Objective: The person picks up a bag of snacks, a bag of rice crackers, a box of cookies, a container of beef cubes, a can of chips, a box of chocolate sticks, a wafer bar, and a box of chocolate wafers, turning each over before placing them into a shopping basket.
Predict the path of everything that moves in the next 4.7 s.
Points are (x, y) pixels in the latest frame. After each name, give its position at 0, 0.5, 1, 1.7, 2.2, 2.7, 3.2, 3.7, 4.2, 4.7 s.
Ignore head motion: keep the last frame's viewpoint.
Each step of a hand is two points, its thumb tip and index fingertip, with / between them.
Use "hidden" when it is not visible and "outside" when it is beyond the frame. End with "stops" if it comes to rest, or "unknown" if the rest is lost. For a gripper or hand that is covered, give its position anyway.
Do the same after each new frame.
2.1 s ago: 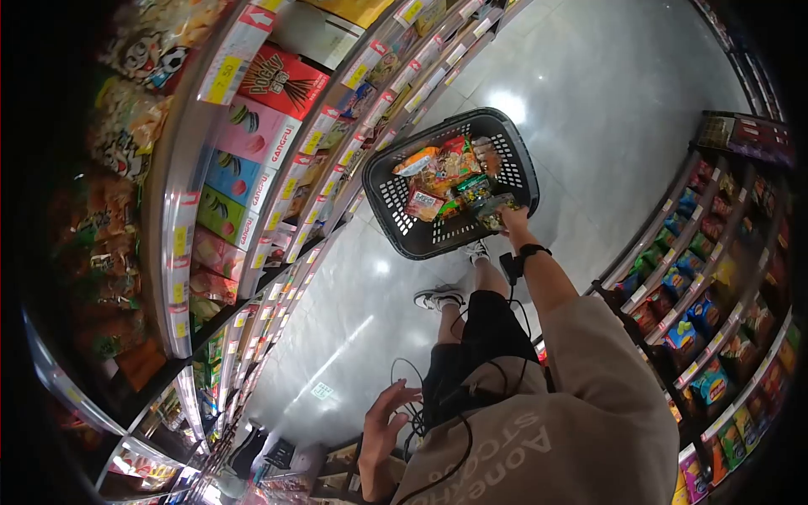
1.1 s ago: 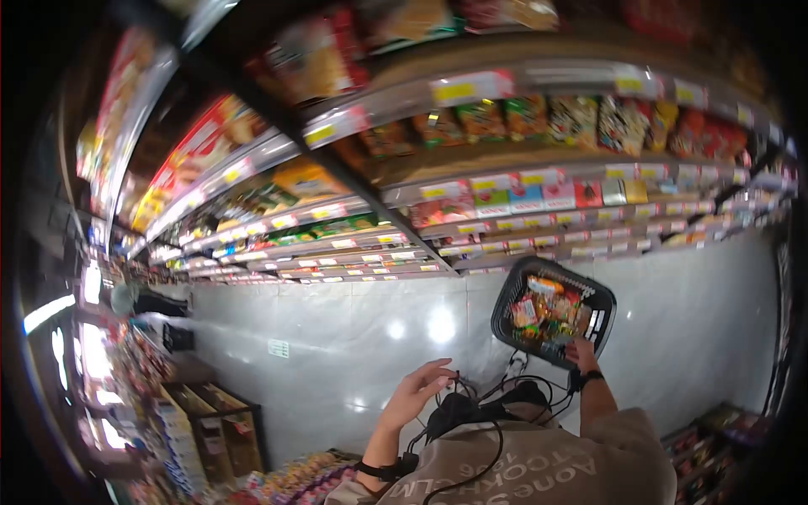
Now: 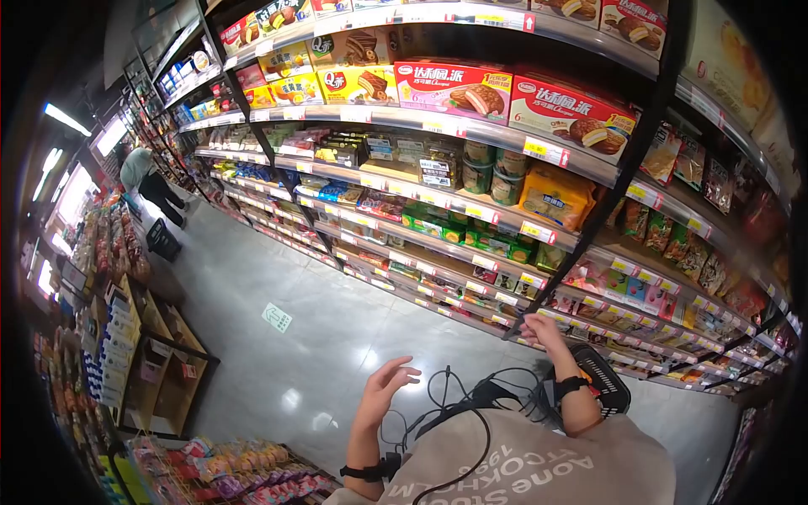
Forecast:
green can of chips: (511, 163) (511, 163) (507, 167) (515, 224) (477, 397) (485, 434) (441, 419) (510, 417) (581, 420) (662, 420)
clear round plastic lid: hidden hidden hidden (518, 210) (490, 372) (486, 432) (440, 419) (511, 415) (583, 408) (643, 381)
left hand: (406, 373)/(411, 359) (332, 318)/(335, 308) (328, 250)/(333, 245) (376, 270)/(383, 261) (471, 387)/(471, 322) (453, 464)/(488, 377) (423, 460)/(439, 381) (498, 436)/(513, 382) (579, 400)/(579, 385) (648, 384)/(642, 362)
right hand: (528, 319)/(524, 319) (528, 170)/(546, 164) (503, 160)/(524, 156) (501, 231)/(533, 202) (489, 401)/(492, 360) (460, 463)/(512, 408) (422, 455)/(458, 387) (482, 447)/(532, 389) (562, 445)/(594, 393) (642, 444)/(682, 405)

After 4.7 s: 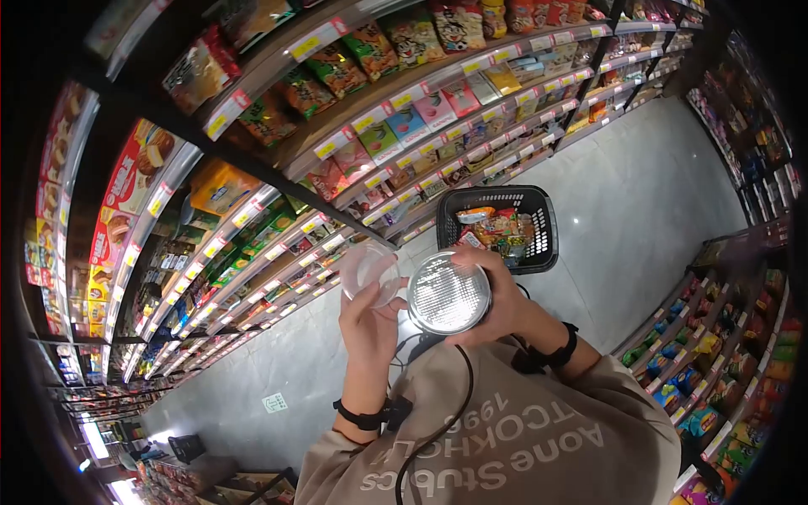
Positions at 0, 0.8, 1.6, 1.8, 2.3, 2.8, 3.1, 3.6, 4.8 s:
green can of chips: (449, 293) (434, 257) (399, 257) (392, 254) (383, 259) (380, 262) (382, 259) (396, 260) (386, 267)
clear round plastic lid: (370, 274) (437, 325) (360, 310) (352, 299) (346, 288) (350, 293) (341, 298) (342, 328) (338, 257)
left hand: (364, 281)/(360, 249) (410, 330)/(421, 319) (342, 314)/(350, 304) (336, 306)/(340, 292) (333, 300)/(336, 281) (334, 303)/(339, 288) (330, 307)/(332, 292) (333, 322)/(333, 318) (336, 272)/(319, 227)
right hand: (448, 341)/(457, 255) (412, 264)/(418, 206) (354, 258)/(346, 228) (352, 255)/(337, 232) (350, 256)/(326, 235) (349, 267)/(326, 240) (347, 264)/(328, 232) (355, 252)/(347, 231) (355, 287)/(340, 224)

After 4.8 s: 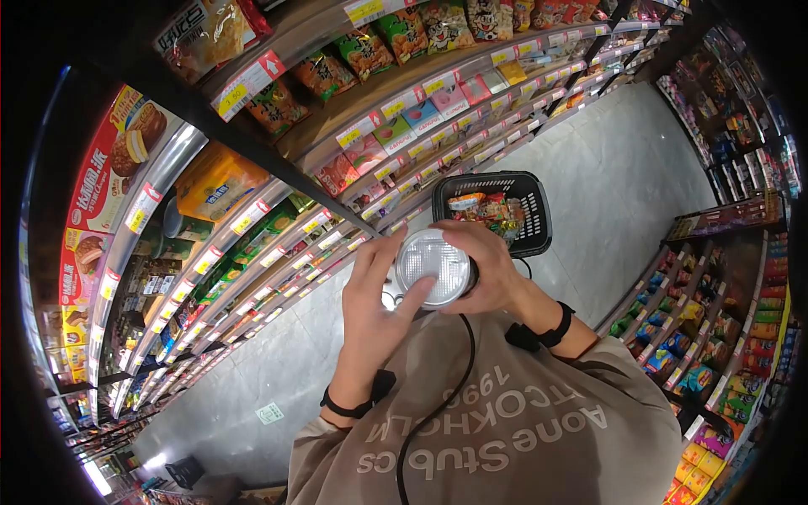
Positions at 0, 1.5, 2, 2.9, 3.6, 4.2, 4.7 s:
green can of chips: (437, 268) (452, 276) (478, 272) (511, 223) hidden hidden hidden
clear round plastic lid: (432, 268) (442, 283) hidden hidden hidden hidden hidden
left hand: (435, 286)/(404, 233) (459, 322)/(444, 231) (503, 290)/(515, 233) (491, 293)/(488, 279) (361, 350)/(351, 334) (282, 406)/(275, 394) outside
right hand: (437, 298)/(445, 230) (483, 314)/(481, 216) (509, 252)/(488, 233) (504, 241)/(501, 244) (482, 224)/(482, 230) (292, 253)/(294, 250) (234, 325)/(234, 320)

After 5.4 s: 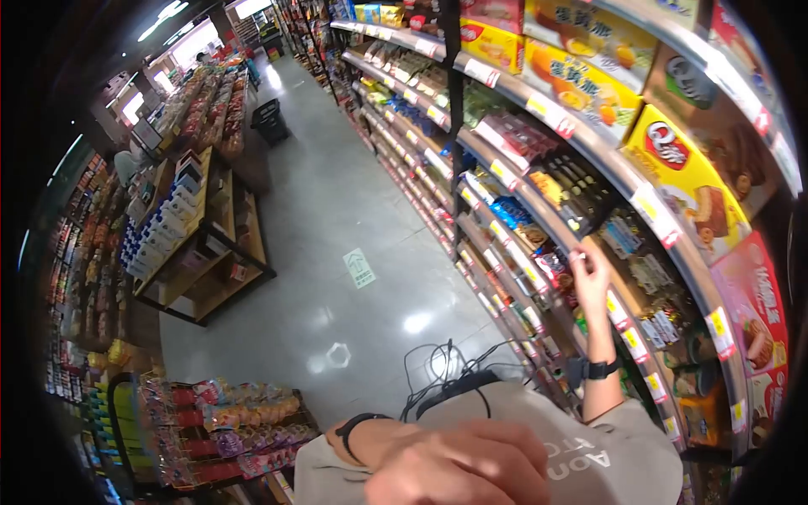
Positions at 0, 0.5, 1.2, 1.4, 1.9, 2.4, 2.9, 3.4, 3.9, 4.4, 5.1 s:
long black wafer pack: (559, 202) (559, 201) (560, 191) (559, 187) (558, 222) (559, 291) (566, 419) outside outside outside outside
left hand: outside (470, 302)/(453, 329) (409, 61)/(392, 36) (411, 69)/(395, 49) (409, 47)/(400, 44) (438, 85)/(422, 70) (461, 361)/(453, 367) outside unknown
right hand: (574, 255)/(575, 249) (577, 218)/(587, 208) (575, 208)/(583, 199) (574, 208)/(583, 196) (564, 249)/(577, 241) (559, 324)/(575, 320) (554, 453)/(569, 453) outside outside outside outside

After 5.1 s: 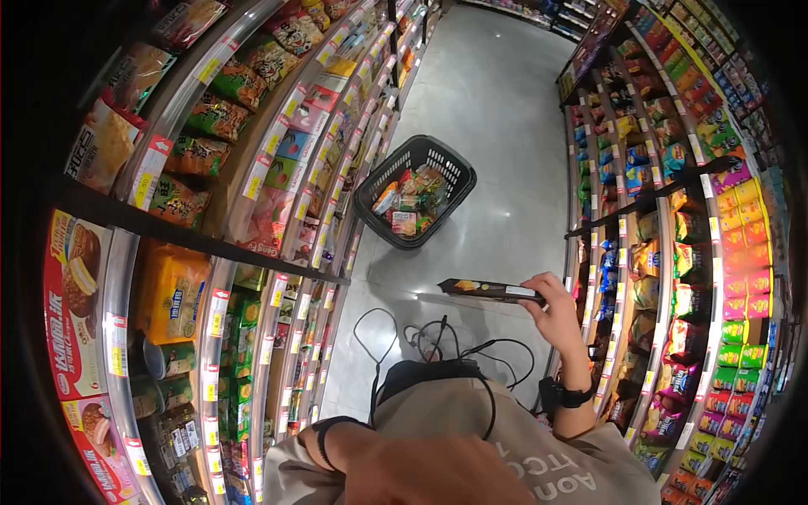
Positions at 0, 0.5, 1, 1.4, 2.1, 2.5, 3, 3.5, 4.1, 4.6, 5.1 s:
long black wafer pack: (492, 290) (497, 269) (496, 259) (503, 242) (481, 177) (441, 168) (422, 174) hidden hidden hidden hidden
left hand: outside outside outside (369, 299)/(371, 293) (332, 177)/(333, 169) (386, 155)/(376, 149) (372, 161)/(368, 158) (319, 321)/(283, 322) unknown
right hand: (525, 304)/(527, 287) (529, 288)/(532, 272) (528, 277)/(530, 262) (530, 260)/(527, 256) (484, 188)/(484, 194) (446, 175)/(446, 181) (415, 193)/(417, 197) (412, 190)/(420, 193) (327, 255)/(329, 255) (318, 354)/(323, 352) (300, 468)/(306, 466)

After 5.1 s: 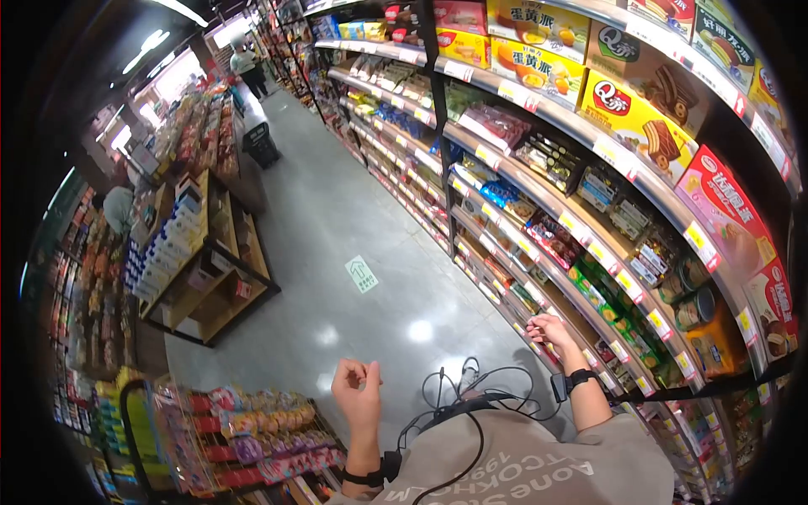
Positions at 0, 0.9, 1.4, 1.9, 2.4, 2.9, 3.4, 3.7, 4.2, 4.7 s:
left hand: (374, 362)/(368, 372) (344, 217)/(334, 235) (345, 165)/(344, 177) unknown
right hand: (533, 318)/(530, 324) (465, 216)/(464, 217) (352, 87)/(347, 36) unknown

